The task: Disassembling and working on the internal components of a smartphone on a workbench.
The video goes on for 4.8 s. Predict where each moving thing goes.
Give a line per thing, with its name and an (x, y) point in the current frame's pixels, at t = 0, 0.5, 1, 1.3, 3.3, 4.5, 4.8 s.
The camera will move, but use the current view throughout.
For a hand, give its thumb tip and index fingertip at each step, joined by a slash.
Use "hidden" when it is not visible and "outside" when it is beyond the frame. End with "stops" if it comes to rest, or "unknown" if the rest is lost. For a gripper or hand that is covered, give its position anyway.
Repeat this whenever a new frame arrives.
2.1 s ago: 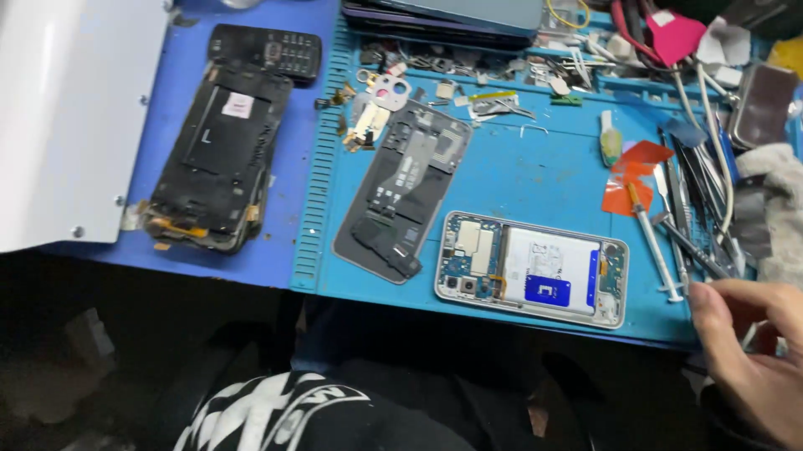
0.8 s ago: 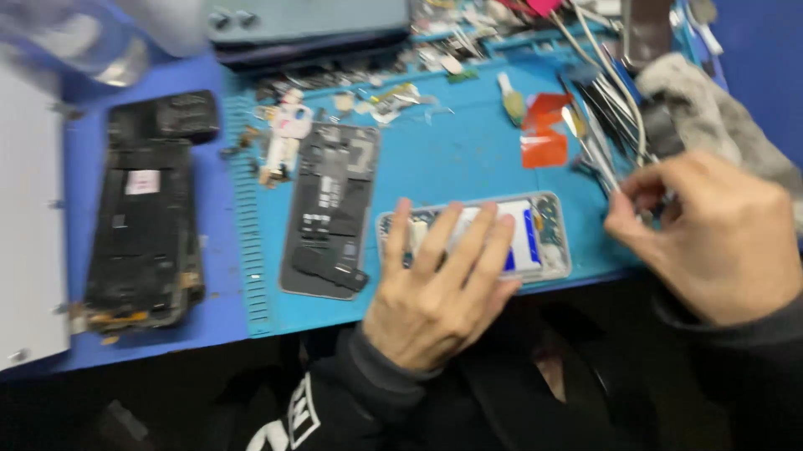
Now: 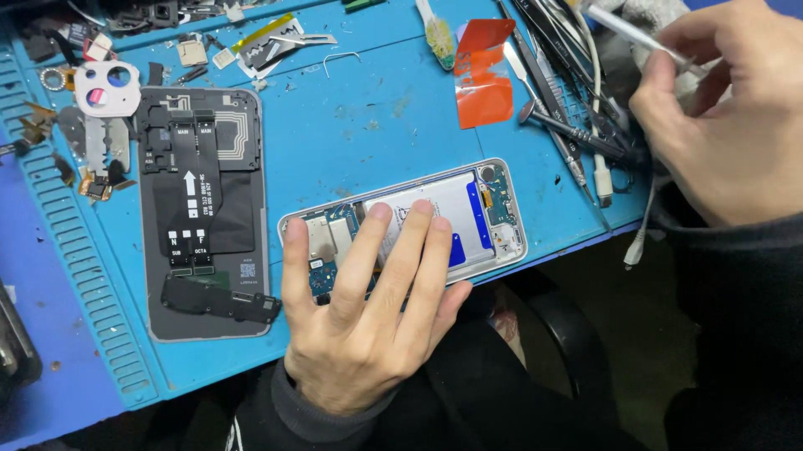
flat metal pry tool: (561, 140) (561, 140) (563, 130) (598, 141) (752, 55) (681, 190) (672, 207)
thin white syringe: (630, 33) (560, 19) (590, 36) stops
dark precision screwdriver: (575, 133) (575, 133) (575, 133) (589, 109) stops
left hand: (461, 277)/(439, 223) (457, 277)/(439, 228) (461, 283)/(449, 233) (463, 288)/(456, 239) (451, 297)/(452, 258) (481, 402)/(461, 376) (516, 338)/(523, 315)
right hand: (658, 69)/(678, 60) (626, 82)/(633, 69) (579, 169)/(615, 164) (602, 155)/(639, 159) outside unknown

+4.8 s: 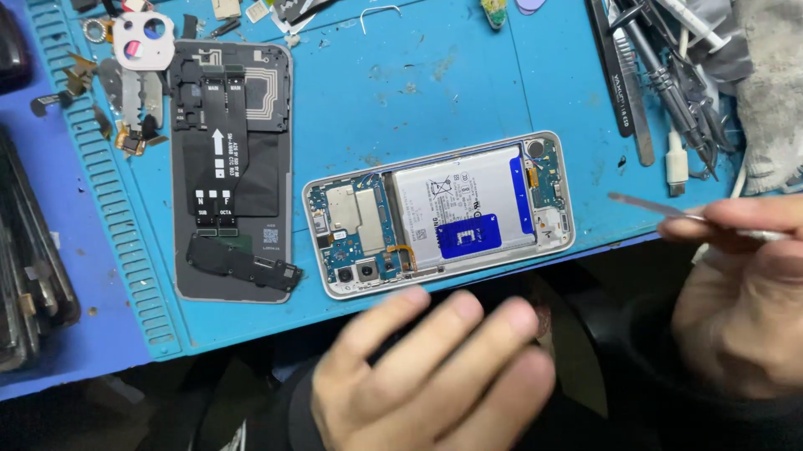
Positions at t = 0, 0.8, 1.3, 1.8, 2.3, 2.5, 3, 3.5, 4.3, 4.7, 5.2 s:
opened smartphone with exposed battery: (439, 215) (418, 194) (418, 190) (413, 191) (411, 191) (408, 189) (410, 191) (415, 206) (446, 214) (436, 214) (437, 198)
flat metal pry tool: (734, 227) (636, 216) (594, 197) (586, 201) (584, 198) (589, 200) (590, 194) (638, 206) (682, 221) (668, 225) (656, 272)
left hand: (523, 355)/(534, 335) (484, 231)/(434, 164) (481, 214)/(436, 172) (477, 215)/(434, 173) (479, 216)/(434, 170) (477, 211)/(434, 170) (481, 215)/(438, 182) (483, 204)/(472, 145) (520, 297)/(518, 165) (457, 210)/(475, 184) (444, 208)/(491, 187)
right hand: (761, 230)/(731, 213) (637, 217)/(639, 193) (608, 190)/(609, 185) (600, 195)/(600, 195) (599, 196)/(605, 199) (602, 200)/(598, 189) (607, 193)/(598, 185) (662, 206)/(650, 199) (637, 200)/(664, 211) (637, 211)/(661, 218) (626, 247)/(663, 238)

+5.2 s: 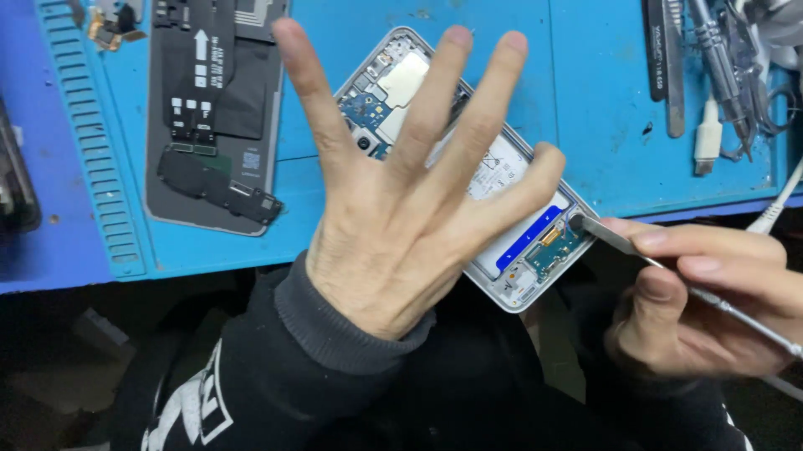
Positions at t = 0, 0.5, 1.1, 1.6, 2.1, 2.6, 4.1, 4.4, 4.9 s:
opened smartphone with exposed battery: (464, 169) (436, 170) (405, 172) (405, 182) (399, 183) (403, 184) (406, 188) stops
flat metal pry tool: (696, 291) (673, 274) (641, 302) (641, 308) (637, 311) (626, 317) (566, 325) (575, 326) (579, 330)
left hand: (470, 182)/(532, 165) (440, 323)/(471, 307) (432, 285)/(451, 251) (416, 276)/(449, 251) (422, 274)/(449, 252) (425, 275)/(451, 253) (429, 276)/(449, 258) stops
right hand: (667, 257)/(711, 252) (628, 248)/(677, 242) (598, 264)/(649, 265) (609, 300)/(644, 284) (615, 321)/(633, 287) (587, 297)/(616, 289) (546, 322)/(543, 304) (560, 326)/(565, 305) (552, 325)/(564, 305)

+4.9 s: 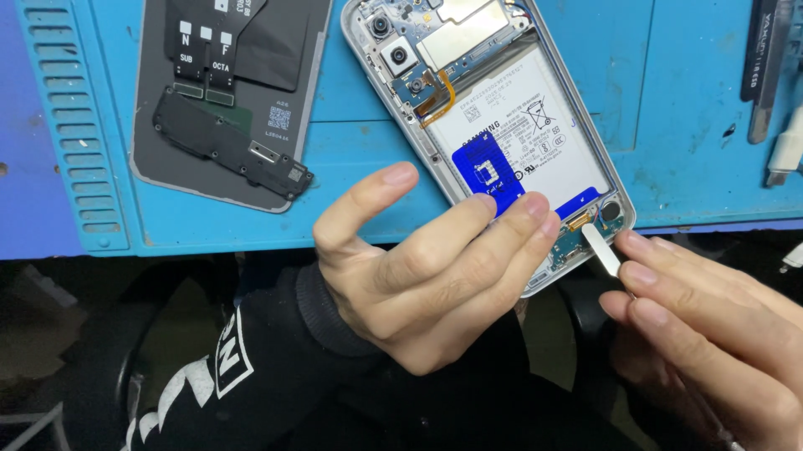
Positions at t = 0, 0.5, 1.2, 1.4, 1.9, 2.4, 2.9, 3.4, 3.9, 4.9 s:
flat metal pry tool: (649, 323) (639, 314) (629, 318) (629, 317) (636, 311) (631, 318) (633, 319) (629, 320) (609, 323) (613, 322)
right hand: (605, 313)/(645, 293) (610, 306)/(632, 289) (614, 289)/(609, 299) (621, 299)/(616, 301) (596, 315)/(629, 294) (618, 316)/(622, 299) (598, 314)/(628, 300) (621, 322)/(624, 299) (595, 302)/(603, 293) (609, 316)/(608, 298)

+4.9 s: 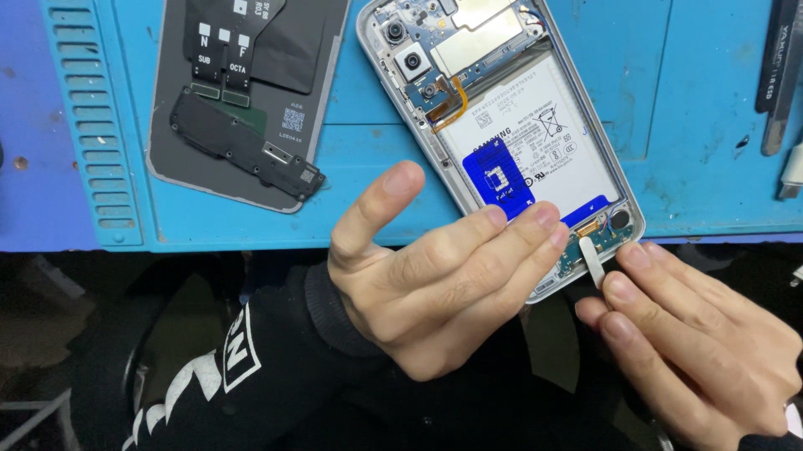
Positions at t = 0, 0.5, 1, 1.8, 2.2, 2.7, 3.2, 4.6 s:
flat metal pry tool: (620, 331) (613, 333) (616, 333) (612, 333) (611, 333) (624, 331) (669, 322) (616, 332)
right hand: (616, 324)/(616, 307) (595, 305)/(603, 306) (605, 303)/(612, 305) (596, 295)/(608, 300) (592, 297)/(604, 298) (618, 308)/(620, 302) (665, 320)/(661, 273) (596, 296)/(607, 301)

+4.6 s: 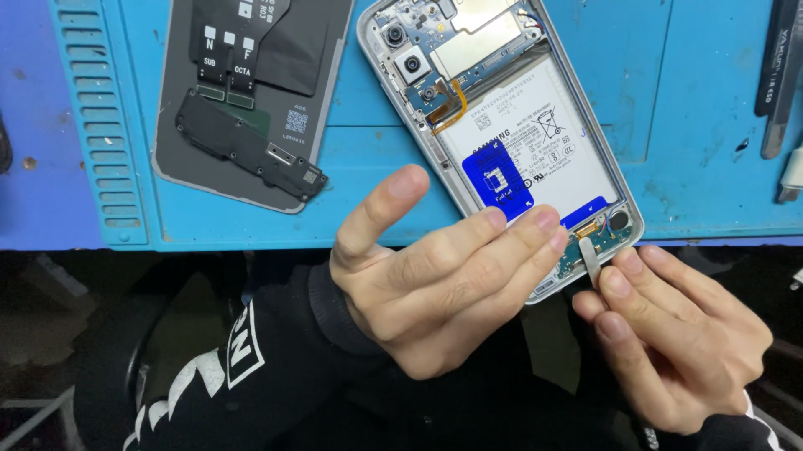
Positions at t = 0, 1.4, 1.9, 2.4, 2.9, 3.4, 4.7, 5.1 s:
flat metal pry tool: (614, 332) (610, 332) (620, 334) (609, 333) (641, 339) (682, 321) (634, 320) (626, 319)
right hand: (594, 296)/(605, 301) (600, 294)/(606, 291) (590, 309)/(614, 305) (599, 300)/(595, 290) (616, 321)/(651, 322) (628, 310)/(661, 285) (612, 320)/(619, 292) (610, 309)/(613, 295)

